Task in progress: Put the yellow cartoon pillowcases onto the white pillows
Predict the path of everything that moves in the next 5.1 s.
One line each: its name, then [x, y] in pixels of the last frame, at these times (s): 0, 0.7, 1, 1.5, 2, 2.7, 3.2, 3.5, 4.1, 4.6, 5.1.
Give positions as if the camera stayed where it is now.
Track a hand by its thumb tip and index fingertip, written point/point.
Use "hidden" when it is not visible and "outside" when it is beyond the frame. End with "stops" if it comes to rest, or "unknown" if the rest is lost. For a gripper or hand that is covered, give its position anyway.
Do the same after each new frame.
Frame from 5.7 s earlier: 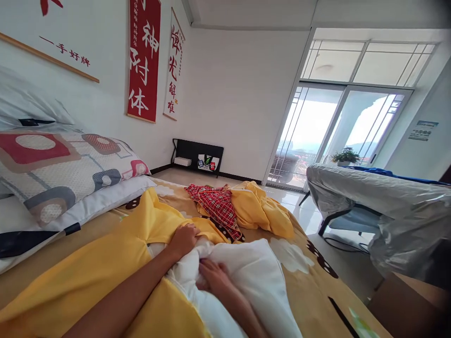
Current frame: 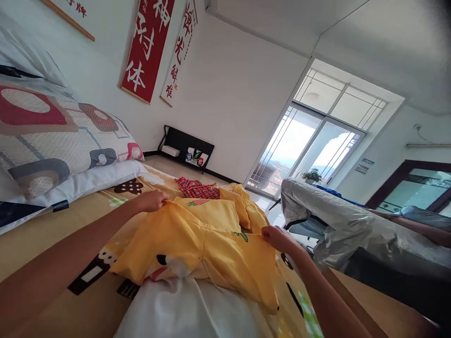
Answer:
yellow cartoon pillowcase: [201, 246] [203, 225] [203, 225] [203, 225] [203, 225] [203, 225] [203, 225] [203, 225] [205, 224] [204, 231] [210, 233]
white pillow: [190, 310] outside [192, 336] [207, 266] [202, 285] [195, 288] [199, 281] [203, 288] [209, 280] [196, 284] [197, 292]
left hand: [167, 199]/[167, 203] outside/[135, 307] outside/[164, 322] [202, 226]/[202, 236] [207, 259]/[200, 268] [198, 262]/[204, 259] [208, 246]/[200, 256] [214, 252]/[209, 260] [177, 258]/[181, 253] [174, 251]/[177, 247] [176, 243]/[178, 244]
right hand: [264, 225]/[269, 235] outside/[233, 331] [234, 324]/[224, 295] [228, 238]/[221, 231] unknown

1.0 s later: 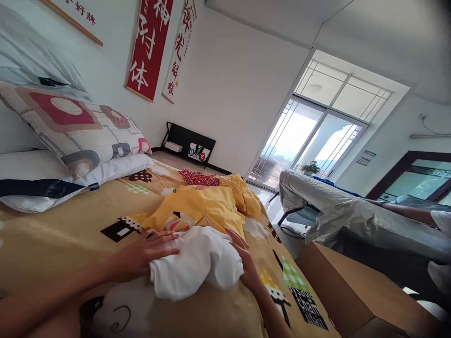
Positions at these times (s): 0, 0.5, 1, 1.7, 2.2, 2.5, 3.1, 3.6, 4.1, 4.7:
yellow cartoon pillowcase: [197, 208] [197, 208] [197, 208] [197, 208] [197, 208] [197, 208] [204, 200] [205, 207] [207, 208] [210, 204]
white pillow: [196, 261] [206, 225] [203, 234] [198, 237] [201, 235] [203, 239] [208, 236] [199, 241] [200, 244] [203, 242]
left hand: [160, 265]/[178, 254] [202, 199]/[203, 207] [206, 221]/[201, 226] [200, 224]/[204, 224] [207, 215]/[201, 222] [212, 219]/[209, 225] [184, 224]/[187, 222] [182, 221]/[184, 220] [183, 216]/[185, 217] [192, 211]/[196, 210]
right hand: [224, 258]/[218, 244] [222, 208]/[217, 204] unknown

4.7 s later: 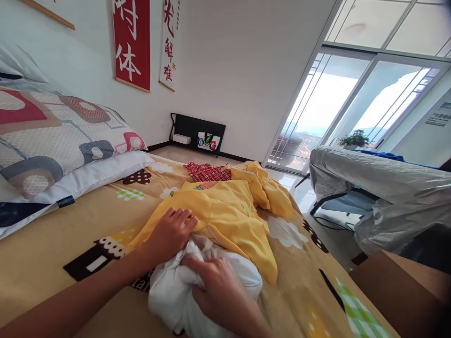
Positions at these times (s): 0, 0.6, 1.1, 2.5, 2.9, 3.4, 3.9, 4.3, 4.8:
yellow cartoon pillowcase: [211, 218] [216, 215] [219, 206] [204, 199] [215, 203] [208, 206] [205, 222] [178, 240] [188, 232]
white pillow: [201, 286] [205, 270] [217, 259] [225, 247] [211, 251] [214, 267] [214, 275] [214, 297] [224, 288]
left hand: [186, 226]/[193, 223] [181, 218]/[181, 222] [177, 218]/[180, 225] [212, 223]/[209, 220] [191, 212]/[192, 217] [202, 227]/[200, 240] [176, 267]/[182, 265] [235, 249]/[236, 220] [278, 246]/[261, 245]
right hand: [199, 285]/[184, 269] [200, 255]/[192, 230] [230, 231]/[223, 214] [214, 236]/[217, 219] [216, 242]/[224, 208] [205, 251]/[198, 245] [202, 250]/[203, 256] [202, 321]/[186, 295] [248, 314]/[246, 298]

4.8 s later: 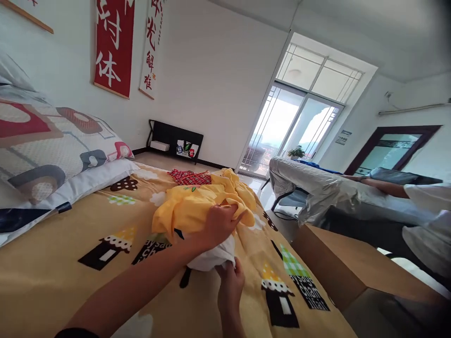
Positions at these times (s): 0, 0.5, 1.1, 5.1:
yellow cartoon pillowcase: [197, 208] [183, 211] [179, 211] [187, 268]
white pillow: [213, 252] [210, 225] [185, 256] [198, 244]
left hand: [243, 215]/[235, 218] [187, 188]/[176, 199] [177, 228]/[174, 222] [135, 223]/[136, 223]
right hand: [228, 261]/[226, 255] [186, 219]/[183, 216] [110, 286]/[112, 277] [254, 249]/[257, 251]

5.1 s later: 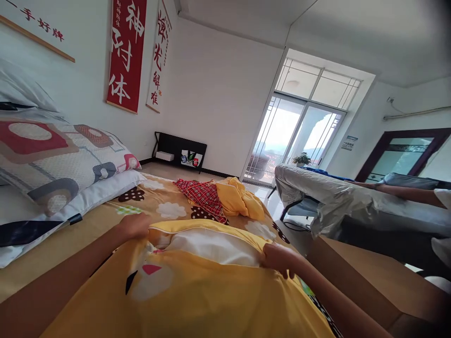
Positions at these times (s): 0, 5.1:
yellow cartoon pillowcase: [197, 286] [184, 280]
white pillow: [208, 258] [187, 256]
left hand: [143, 237]/[144, 237] [116, 228]/[109, 234]
right hand: [268, 263]/[271, 266] [275, 307]/[269, 311]

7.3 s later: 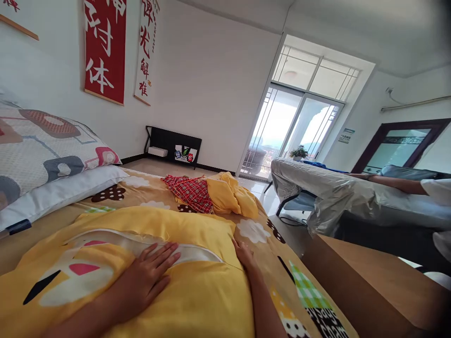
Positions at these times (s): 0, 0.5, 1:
yellow cartoon pillowcase: [148, 277] [148, 277] [136, 276]
left hand: [167, 278]/[182, 256] [163, 274]/[177, 258] [169, 276]/[176, 267]
right hand: [234, 233]/[231, 240] [213, 234]/[213, 225] [206, 246]/[203, 223]

